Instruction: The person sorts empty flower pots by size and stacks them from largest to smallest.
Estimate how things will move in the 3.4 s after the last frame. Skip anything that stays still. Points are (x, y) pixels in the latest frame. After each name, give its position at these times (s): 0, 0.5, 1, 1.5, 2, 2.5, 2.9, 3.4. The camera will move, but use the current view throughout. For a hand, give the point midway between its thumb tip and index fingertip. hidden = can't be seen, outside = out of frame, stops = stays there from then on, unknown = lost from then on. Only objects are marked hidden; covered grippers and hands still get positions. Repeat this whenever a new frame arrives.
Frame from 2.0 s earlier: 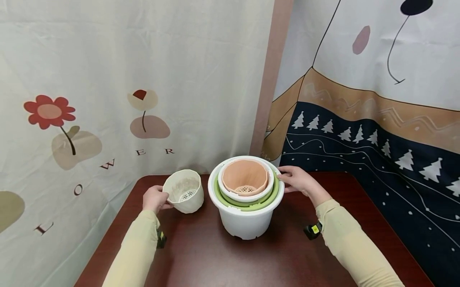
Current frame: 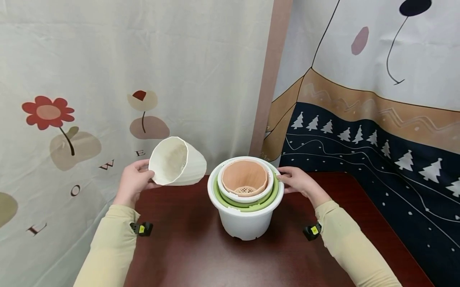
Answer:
small cream ribbed flower pot: (177, 162) (186, 150) (204, 148) (225, 151) (234, 160) (240, 166) (244, 169) hidden
left hand: (147, 167) (154, 155) (172, 150) (194, 151) (205, 155) (214, 160) (217, 163) unknown

